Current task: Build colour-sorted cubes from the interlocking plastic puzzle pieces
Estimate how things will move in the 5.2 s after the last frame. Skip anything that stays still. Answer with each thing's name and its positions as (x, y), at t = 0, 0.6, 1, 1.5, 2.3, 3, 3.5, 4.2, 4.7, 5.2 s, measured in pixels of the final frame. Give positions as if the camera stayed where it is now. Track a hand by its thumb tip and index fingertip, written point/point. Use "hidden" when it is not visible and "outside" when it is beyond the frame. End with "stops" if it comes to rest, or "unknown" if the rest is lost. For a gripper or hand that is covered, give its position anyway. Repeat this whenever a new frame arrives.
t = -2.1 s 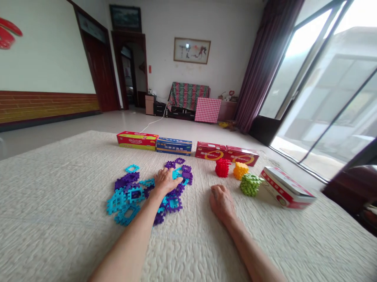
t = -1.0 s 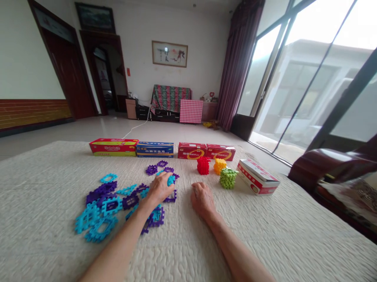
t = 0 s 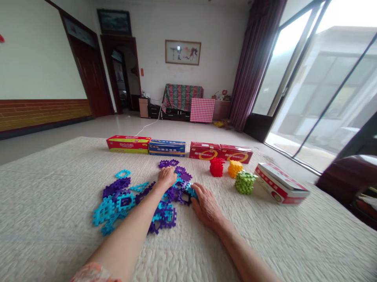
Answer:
light blue square puzzle piece: (191, 191) (192, 194) (193, 195) (193, 198) (201, 194) (214, 196) (217, 189) stops
light blue square frame piece: hidden (174, 176) (191, 180) (177, 186) (182, 176) (205, 197) (205, 200) (190, 193) stops
left hand: (174, 173)/(175, 169) (171, 173)/(174, 167) (187, 178)/(195, 175) (174, 181)/(180, 181) (179, 175)/(184, 170) (200, 194)/(206, 189) (203, 193)/(206, 197) (208, 199)/(213, 199) stops
right hand: (194, 199)/(190, 186) (195, 202)/(191, 189) (195, 204)/(191, 189) (192, 203)/(189, 195) (197, 194)/(197, 193) (212, 205)/(209, 187) (218, 195)/(213, 183) (223, 197)/(216, 183) (223, 195)/(217, 180) (221, 196)/(214, 184)

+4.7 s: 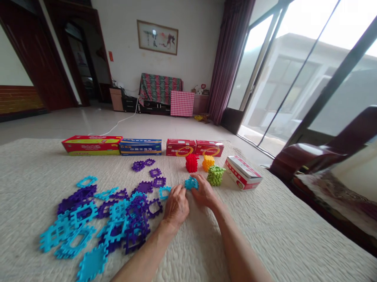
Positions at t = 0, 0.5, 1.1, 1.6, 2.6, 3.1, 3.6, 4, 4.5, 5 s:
left hand: (183, 196)/(188, 193) (183, 195)/(189, 194) (183, 194)/(189, 193) (181, 193)/(188, 190) (158, 178)/(163, 174) (159, 195)/(164, 186) (158, 193)/(164, 187) (137, 237)/(140, 210) (139, 226)/(138, 206) (102, 180)/(106, 175)
right hand: (196, 189)/(191, 176) (194, 191)/(188, 180) (199, 185)/(190, 173) (198, 191)/(195, 179) (191, 183)/(192, 173) (169, 198)/(163, 194) (172, 191)/(166, 190) (173, 193)/(167, 191) stops

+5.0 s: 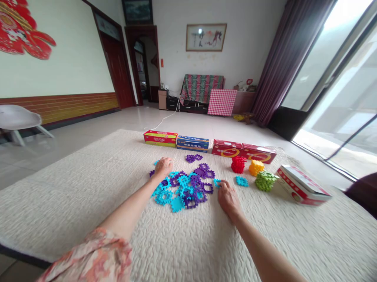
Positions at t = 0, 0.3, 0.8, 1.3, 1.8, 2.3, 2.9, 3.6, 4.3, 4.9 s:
light blue square frame piece: (157, 163) (162, 162) (177, 170) (177, 169) (177, 168) hidden hidden hidden hidden hidden
bunch of light blue puzzle pieces: (154, 189) (154, 189) (154, 189) hidden hidden hidden (161, 183) (159, 178) (193, 174) (190, 173)
left hand: (172, 164)/(172, 161) (165, 164)/(162, 159) (172, 174)/(180, 168) (170, 177)/(177, 175) (173, 170)/(179, 166) (180, 167)/(183, 161) (162, 185)/(155, 174) (156, 179)/(158, 171) (189, 170)/(187, 163) (165, 201)/(166, 191)

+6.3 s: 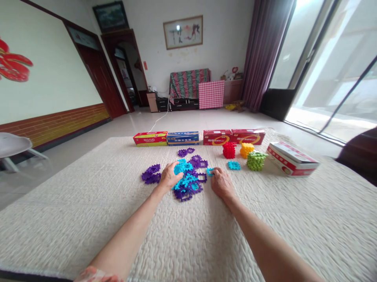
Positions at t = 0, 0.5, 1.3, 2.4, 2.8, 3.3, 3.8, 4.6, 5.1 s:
light blue square frame piece: (210, 172) (211, 171) (217, 175) (226, 168) (232, 163) stops
left hand: (180, 173)/(179, 162) (187, 172)/(190, 166) (207, 182)/(206, 180) (206, 181)/(207, 179) (206, 181)/(207, 179) (207, 182)/(207, 180) (189, 167)/(189, 161) (191, 165)/(190, 161) (193, 167)/(193, 162)
right hand: (215, 175)/(210, 173) (217, 173)/(212, 171) (224, 171)/(222, 166) (225, 172)/(228, 163) (232, 167)/(235, 159) (232, 167)/(235, 160) (216, 173)/(211, 167) (216, 173)/(211, 168) (203, 177)/(198, 174)

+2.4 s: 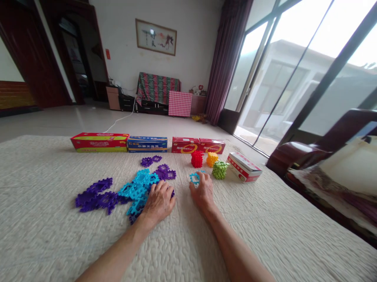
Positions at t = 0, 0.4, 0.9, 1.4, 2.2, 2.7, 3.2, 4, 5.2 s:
light blue square frame piece: (194, 179) (200, 172) (200, 173) (201, 173) (201, 173) (201, 173) (201, 173) (201, 173) hidden
light blue square frame piece: hidden hidden hidden hidden (165, 187) (166, 186) (179, 185) (184, 179) (198, 172)
left hand: (174, 196)/(174, 192) (173, 195)/(174, 192) (174, 196)/(174, 193) (154, 179)/(155, 171) (156, 177)/(156, 171) (159, 179)/(159, 173) (165, 186)/(169, 177) (163, 185)/(168, 180) (164, 185)/(167, 181)
right hand: (193, 182)/(196, 172) (200, 176)/(202, 168) (199, 176)/(202, 168) (185, 184)/(179, 178) (184, 185)/(179, 179) (170, 191)/(164, 188) (183, 181)/(177, 176) (188, 175)/(184, 175) (199, 176)/(195, 167)

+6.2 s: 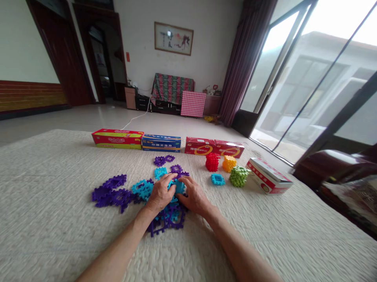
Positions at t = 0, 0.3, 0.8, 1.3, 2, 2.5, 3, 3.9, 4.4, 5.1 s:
light blue solid square piece: (180, 187) (194, 179) (216, 175) (218, 177) (218, 177) hidden hidden hidden hidden hidden
light blue square frame piece: hidden hidden hidden (175, 187) (183, 187) (215, 174) (217, 177) stops
light blue lattice puzzle piece: (160, 172) (160, 172) (160, 172) (160, 172) (160, 172) (160, 172) (160, 173) (167, 175) (177, 185) (192, 196)
left hand: (173, 184)/(178, 175) (175, 183)/(178, 175) (174, 183)/(177, 177) (167, 182)/(174, 174) (175, 181)/(176, 171) (173, 181)/(177, 175) (152, 173)/(158, 168) (164, 177)/(167, 166) (175, 181)/(179, 172) (187, 191)/(192, 184)
right hand: (179, 194)/(177, 181) (193, 185)/(190, 173) (216, 179)/(214, 170) (187, 192)/(181, 179) (185, 194)/(179, 180) (216, 179)/(213, 169) (196, 187)/(189, 177) (196, 187)/(189, 185) (195, 194)/(190, 185) (194, 206)/(195, 190)

